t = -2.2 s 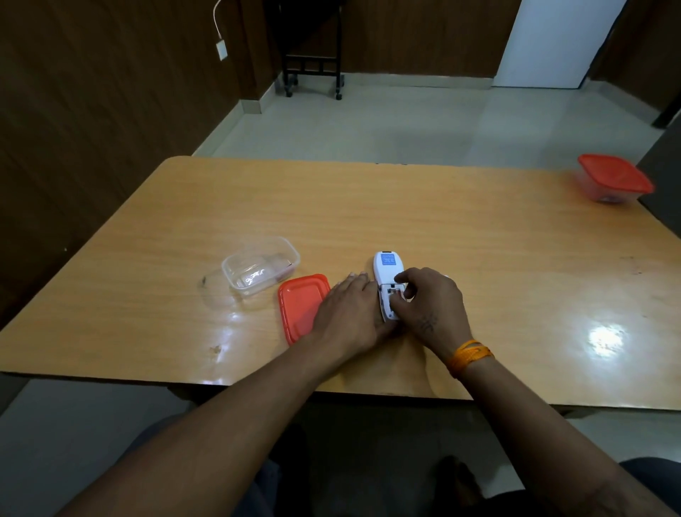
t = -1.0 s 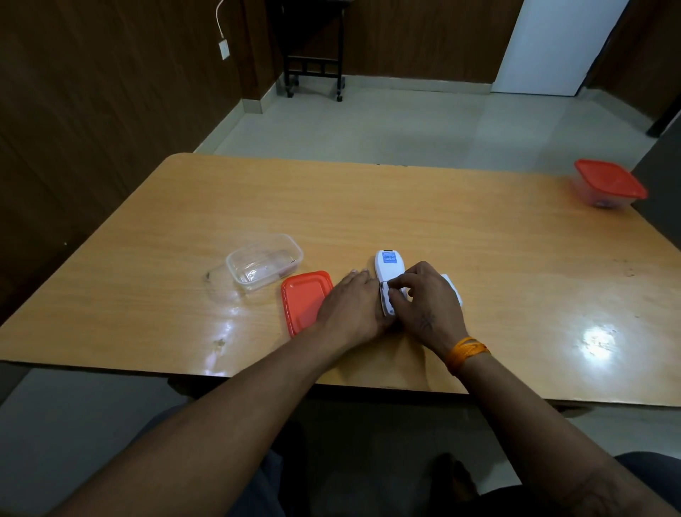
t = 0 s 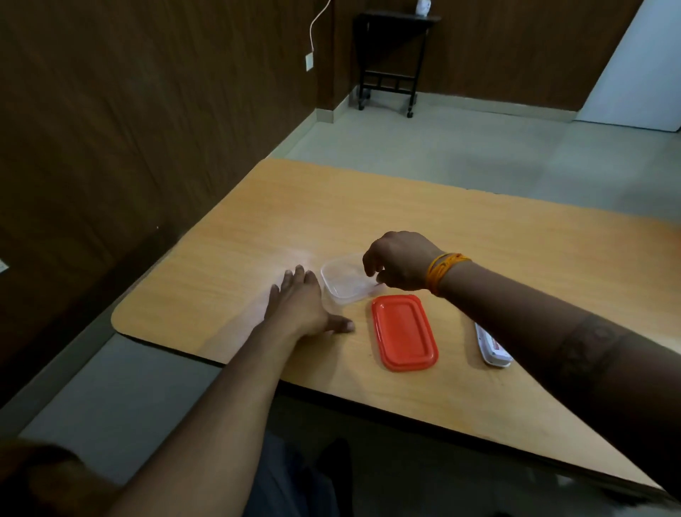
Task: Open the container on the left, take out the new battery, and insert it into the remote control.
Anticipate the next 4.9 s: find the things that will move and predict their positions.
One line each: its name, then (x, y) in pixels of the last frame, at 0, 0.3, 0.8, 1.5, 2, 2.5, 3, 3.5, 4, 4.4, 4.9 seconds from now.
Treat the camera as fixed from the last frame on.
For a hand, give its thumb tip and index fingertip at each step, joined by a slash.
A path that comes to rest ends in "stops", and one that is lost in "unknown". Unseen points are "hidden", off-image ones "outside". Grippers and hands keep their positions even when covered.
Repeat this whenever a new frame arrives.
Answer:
white remote control: (490, 341) (490, 341) (490, 341) (490, 341) (490, 341) (490, 341) (490, 341) (490, 341) (496, 320) stops
small red battery: hidden hidden hidden (383, 259) (520, 320) (528, 323) (536, 326) (505, 333) (500, 338) stops
left hand: (356, 325)/(309, 269) (353, 325)/(308, 268) (353, 325)/(307, 267) (359, 316)/(333, 304) (482, 356)/(453, 335) (507, 361)/(482, 336) (508, 362)/(476, 329) (508, 361)/(482, 325) (506, 367)/(478, 299) (509, 360)/(478, 295) (510, 361)/(480, 299)
right hand: (380, 274)/(368, 268) (369, 273)/(362, 271) (362, 275)/(357, 268) (393, 261)/(400, 263) (528, 323)/(521, 292) (517, 346)/(511, 329) (522, 332)/(530, 321) (507, 342)/(515, 349) (502, 352)/(507, 348) (498, 347)/(505, 326) (504, 335)/(518, 332)

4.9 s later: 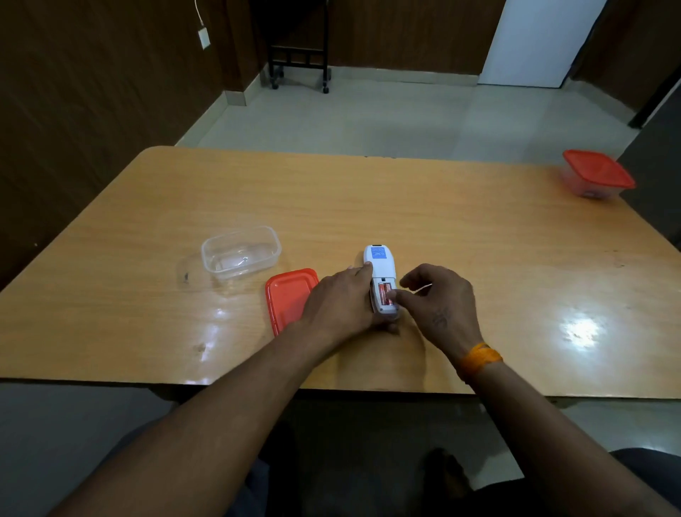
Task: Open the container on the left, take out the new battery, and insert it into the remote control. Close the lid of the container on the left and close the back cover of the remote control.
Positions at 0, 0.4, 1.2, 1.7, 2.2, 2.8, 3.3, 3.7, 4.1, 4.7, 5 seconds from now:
white remote control: (382, 279) (383, 280) (381, 278) (381, 277) (382, 276) (401, 267) stops
white battery cover: (434, 284) (435, 285) (384, 298) (383, 295) (381, 293) hidden hidden hidden hidden hidden hidden
red container lid: (291, 300) (291, 300) (291, 300) (291, 300) (291, 300) (291, 300) (291, 300) (291, 300) (290, 308) (271, 249) (249, 229)
left hand: (398, 314)/(370, 261) (380, 321)/(371, 254) (362, 295)/(370, 251) (362, 295)/(371, 252) (361, 297)/(370, 255) (364, 299)/(358, 258) (364, 298)/(358, 259) (315, 274)/(304, 269) (281, 303)/(256, 306) (245, 228)/(258, 243) (218, 229)/(228, 235)
right hand: (390, 290)/(402, 285) (430, 298)/(446, 290) (372, 307)/(386, 285) (369, 302)/(384, 286) (369, 298)/(386, 297) (403, 270)/(422, 270) (397, 282)/(426, 280) (341, 278)/(357, 268) (304, 299)/(323, 310) (286, 277)/(287, 262) (291, 230)/(294, 220)

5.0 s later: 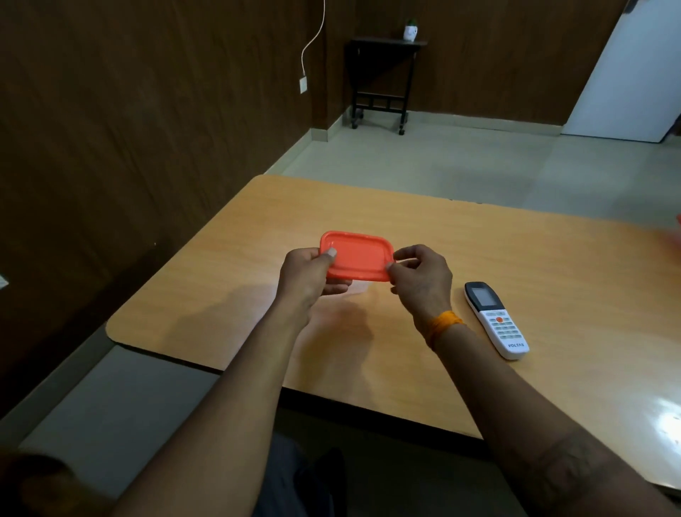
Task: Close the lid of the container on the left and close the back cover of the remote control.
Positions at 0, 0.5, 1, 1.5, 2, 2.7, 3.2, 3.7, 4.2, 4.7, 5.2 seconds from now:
clear plastic container: (351, 286) (351, 286) (341, 284) (344, 291) (339, 296) (228, 293) (147, 304) stops
red container lid: (356, 257) (344, 269) (340, 267) (343, 279) (339, 285) (229, 281) (147, 291) stops
left hand: (329, 253)/(333, 260) (321, 265)/(307, 263) (318, 266)/(311, 281) (319, 237)/(323, 277) (328, 244)/(314, 285) (205, 273)/(203, 281) (115, 294)/(114, 293) (93, 261)/(92, 258) (308, 256)/(316, 261) (449, 303)/(444, 300) (484, 319)/(482, 323)
right hand: (392, 263)/(395, 254) (378, 269)/(372, 268) (374, 269)/(369, 269) (364, 248)/(363, 278) (361, 246)/(367, 284) (249, 273)/(262, 287) (158, 301)/(160, 308) (189, 272)/(192, 288) (364, 271)/(355, 287) (511, 313)/(516, 318) (502, 322)/(496, 333)

